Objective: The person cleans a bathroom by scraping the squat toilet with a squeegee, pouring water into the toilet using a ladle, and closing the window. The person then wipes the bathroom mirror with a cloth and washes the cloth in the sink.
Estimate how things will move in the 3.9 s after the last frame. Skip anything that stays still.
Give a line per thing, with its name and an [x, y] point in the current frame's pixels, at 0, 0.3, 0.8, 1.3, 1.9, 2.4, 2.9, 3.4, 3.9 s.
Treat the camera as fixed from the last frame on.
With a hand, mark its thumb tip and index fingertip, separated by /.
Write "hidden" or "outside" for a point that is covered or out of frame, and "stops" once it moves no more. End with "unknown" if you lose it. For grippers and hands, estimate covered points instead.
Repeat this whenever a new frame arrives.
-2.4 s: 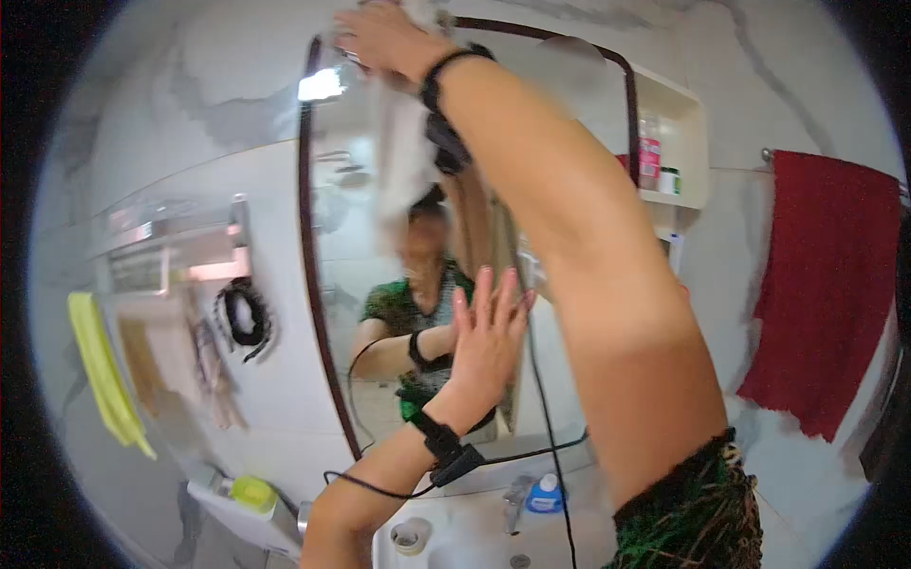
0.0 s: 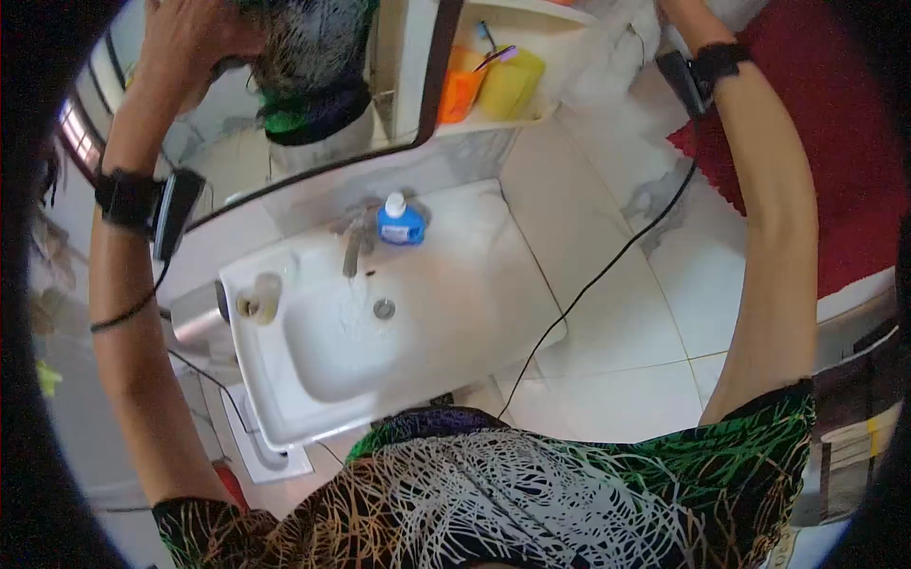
white cleaning cloth: [615, 60] [589, 75] [562, 135] [398, 240] [386, 304] [416, 304] [431, 295] [356, 323] [375, 323]
right hand: outside [618, 7]/[624, 24] [611, 56]/[583, 66] [428, 186]/[388, 178] [454, 307]/[452, 286] [466, 306]/[462, 313] [428, 341]/[426, 314] [371, 309]/[372, 306] [422, 426]/[459, 397]

